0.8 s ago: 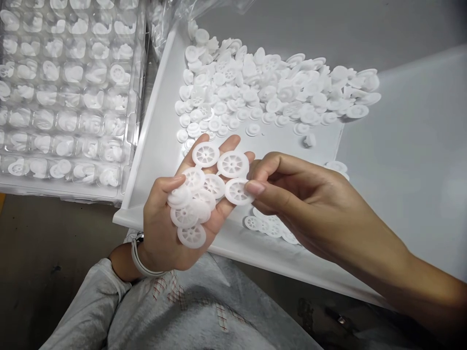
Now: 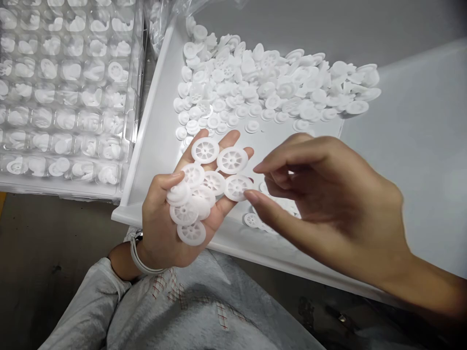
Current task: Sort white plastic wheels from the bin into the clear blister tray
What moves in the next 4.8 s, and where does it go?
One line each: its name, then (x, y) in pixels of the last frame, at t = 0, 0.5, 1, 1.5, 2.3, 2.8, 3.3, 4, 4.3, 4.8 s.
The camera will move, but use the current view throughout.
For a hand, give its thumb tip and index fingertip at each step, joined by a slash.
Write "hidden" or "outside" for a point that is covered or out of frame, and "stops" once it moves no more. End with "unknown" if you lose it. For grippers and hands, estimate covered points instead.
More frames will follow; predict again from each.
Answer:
handful of white plastic wheels: (204, 189) (209, 192) (210, 191) (209, 190) (209, 193) (208, 192) (209, 192) (199, 184) (200, 186) (196, 181)
white spoked plastic wheel: hidden hidden hidden hidden hidden hidden hidden (206, 212) (209, 218) (230, 184)
left hand: (186, 166)/(201, 124) (194, 164)/(219, 123) (192, 163)/(214, 125) (187, 164)/(210, 124) (189, 170)/(217, 122) (184, 169)/(212, 122) (188, 168)/(211, 124) (174, 167)/(182, 130) (172, 166)/(181, 135) (172, 166)/(185, 119)
right hand: (240, 195)/(256, 175) (225, 198)/(230, 181) (222, 198)/(234, 178) (222, 197)/(235, 180) (228, 195)/(228, 183) (228, 197)/(231, 184) (227, 209)/(232, 209) (243, 218)/(226, 230) (246, 230)/(227, 242) (235, 190)/(243, 194)

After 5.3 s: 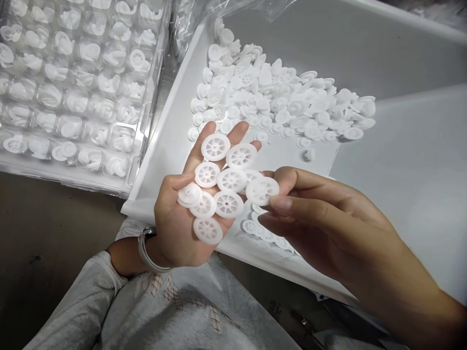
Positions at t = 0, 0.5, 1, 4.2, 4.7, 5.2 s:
handful of white plastic wheels: (219, 185) (220, 186) (221, 186) (243, 196) (239, 195) (237, 199)
white spoked plastic wheel: (263, 191) (263, 191) (259, 189) (268, 210) (266, 209) (266, 214)
white spoked plastic wheel: hidden hidden hidden (232, 190) (233, 190) (239, 197)
left hand: (195, 164)/(211, 120) (192, 168)/(211, 121) (195, 168)/(215, 119) (228, 176)/(246, 123) (227, 174)/(245, 127) (231, 177)/(253, 131)

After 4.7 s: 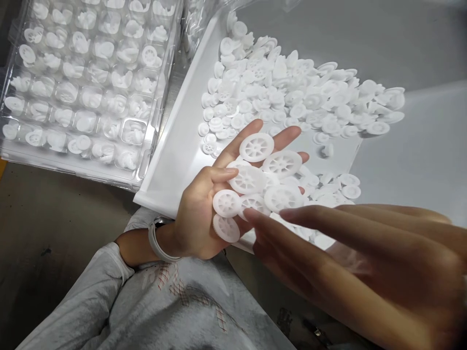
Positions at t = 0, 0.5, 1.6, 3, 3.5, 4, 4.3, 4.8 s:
handful of white plastic wheels: (255, 185) (252, 189) (248, 182) (248, 182) (245, 183) (254, 187) stops
white spoked plastic wheel: (283, 198) (284, 203) (277, 191) (277, 191) (281, 195) (285, 198) stops
white spoked plastic wheel: (247, 180) (255, 187) (240, 185) (238, 186) (243, 190) (348, 127) (313, 139) (302, 147)
left hand: (243, 162)/(261, 117) (246, 166)/(270, 120) (237, 162)/(252, 110) (218, 152)/(246, 115) (222, 153)/(253, 117) (225, 152)/(262, 119) (227, 153)/(264, 119) (224, 153)/(271, 114)

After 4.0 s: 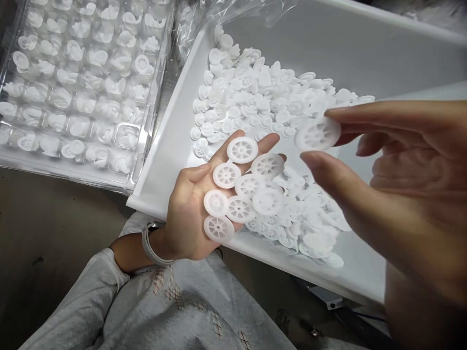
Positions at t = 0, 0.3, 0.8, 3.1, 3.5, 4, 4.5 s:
white spoked plastic wheel: (318, 134) (291, 144) (281, 152) (281, 144) (283, 147) (292, 153) (291, 155)
left hand: (212, 156)/(246, 125) (214, 157)/(248, 125) (211, 157)/(253, 122) (209, 155)/(245, 123) (209, 152)/(224, 127) (215, 160)/(254, 129) (215, 158)/(261, 127)
right hand: (287, 162)/(306, 121) (278, 158)/(284, 129) (272, 169)/(281, 131) (296, 215)/(363, 181) (272, 214)/(313, 188) (276, 199)/(282, 190) (301, 196)/(288, 184)

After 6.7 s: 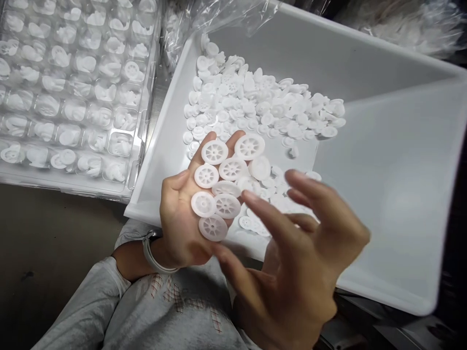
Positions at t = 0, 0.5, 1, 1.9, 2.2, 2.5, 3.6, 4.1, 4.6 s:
handful of white plastic wheels: (225, 184) (225, 185) (231, 174) (226, 174) (216, 185) (206, 192) (262, 261) (251, 263) (265, 221)
small bunch of white plastic wheels: hidden hidden hidden hidden (336, 269) (299, 209) (335, 212) (379, 225) (392, 225)
left hand: (193, 159)/(216, 131) (190, 161)/(221, 127) (185, 160)/(213, 142) (188, 153)/(207, 142) (198, 153)/(206, 155) (196, 151)/(202, 166) (266, 245)/(314, 254) (271, 248)/(276, 246) (293, 228)/(324, 211)

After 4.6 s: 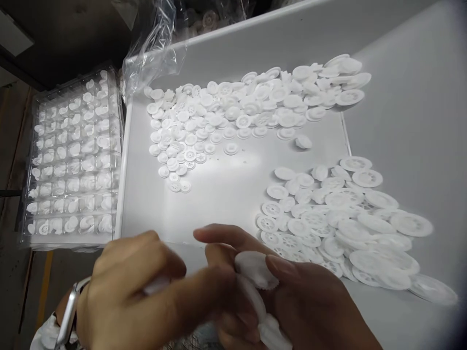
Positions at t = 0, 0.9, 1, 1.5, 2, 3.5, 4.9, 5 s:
handful of white plastic wheels: (157, 285) (184, 281) (186, 279) (123, 332) hidden hidden (140, 331) (135, 325)
small bunch of white plastic wheels: (257, 292) (224, 326) (227, 325) (228, 295) (242, 299) (233, 271) (246, 270) (247, 275)
left hand: (206, 287)/(232, 264) (217, 306)/(221, 320) (214, 297)/(212, 314) (158, 323)/outside (212, 274)/(213, 247) (208, 272)/(183, 257) (171, 305)/(190, 304) (140, 262)/(155, 290)
right hand: (256, 239)/(197, 237) (225, 264)/(183, 226) (224, 264)/(182, 225) (242, 248)/(202, 248) (277, 244)/(219, 227) (275, 236)/(234, 218) (333, 253)/(265, 218) (348, 259)/(271, 221)

